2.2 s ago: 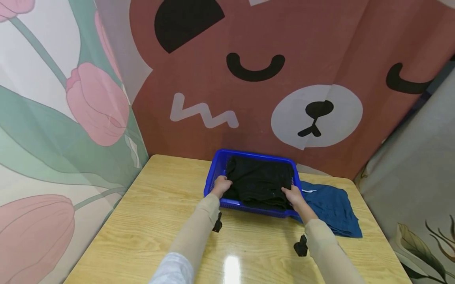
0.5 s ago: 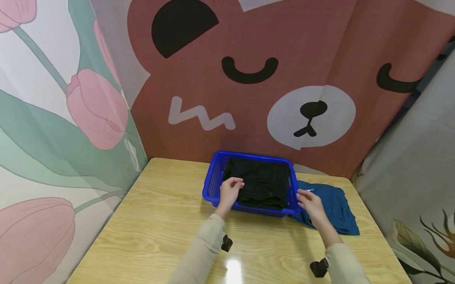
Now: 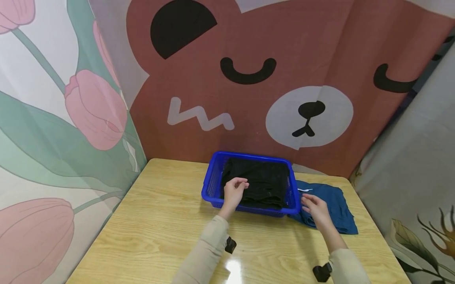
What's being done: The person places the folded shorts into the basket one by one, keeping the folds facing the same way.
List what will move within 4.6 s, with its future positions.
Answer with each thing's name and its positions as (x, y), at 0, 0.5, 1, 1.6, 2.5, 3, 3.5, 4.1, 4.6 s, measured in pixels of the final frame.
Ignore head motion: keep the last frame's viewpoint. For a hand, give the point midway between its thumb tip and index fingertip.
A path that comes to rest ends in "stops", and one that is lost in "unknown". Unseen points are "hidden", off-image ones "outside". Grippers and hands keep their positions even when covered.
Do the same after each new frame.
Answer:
folded teal shorts with white drawstring: (325, 207) (325, 207) (325, 207) (325, 207) (325, 207) (325, 207) (323, 205) (323, 207) (323, 221)
left hand: (248, 182) (258, 183) (267, 185) (278, 190) (304, 218) (305, 230) (305, 230) (303, 228) (296, 223)
right hand: (306, 196) (313, 200) (317, 204) (326, 207) (337, 215) (335, 215) (319, 214) (314, 221) (323, 226)

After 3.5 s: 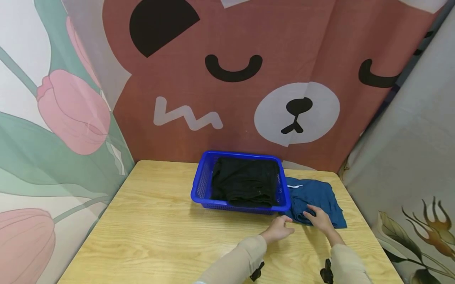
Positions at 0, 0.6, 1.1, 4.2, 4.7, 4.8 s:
folded teal shorts with white drawstring: (312, 201) (312, 203) (312, 217) (306, 228) stops
left hand: (296, 226) (293, 225) (287, 220) (285, 225) stops
right hand: (309, 210) (304, 217) (312, 222) (321, 225) (321, 225) unknown

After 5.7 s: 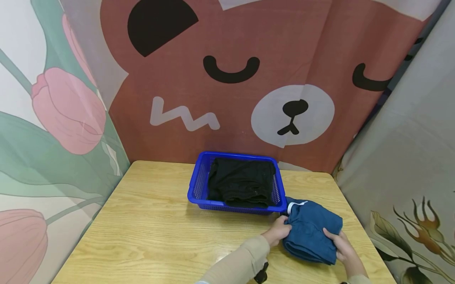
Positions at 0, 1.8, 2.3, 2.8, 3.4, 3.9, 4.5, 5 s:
folded teal shorts with white drawstring: (312, 230) (313, 208) (299, 199) (286, 194) (280, 189) (274, 183) (262, 177) (254, 175)
left hand: (294, 225) (291, 203) (278, 195) (266, 190) (260, 184) (253, 179) (239, 172) (229, 169)

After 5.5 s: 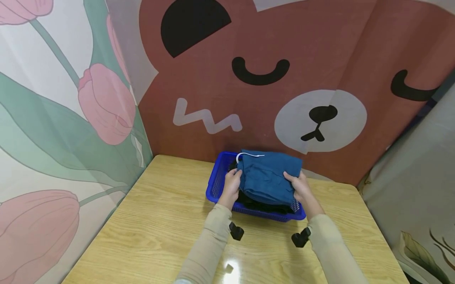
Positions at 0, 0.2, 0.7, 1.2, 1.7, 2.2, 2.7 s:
left hand: (244, 169) (249, 169) (247, 171) (243, 174) (241, 177) (241, 179) unknown
right hand: (290, 169) (289, 167) (286, 168) (285, 171) (285, 176) (287, 180) unknown

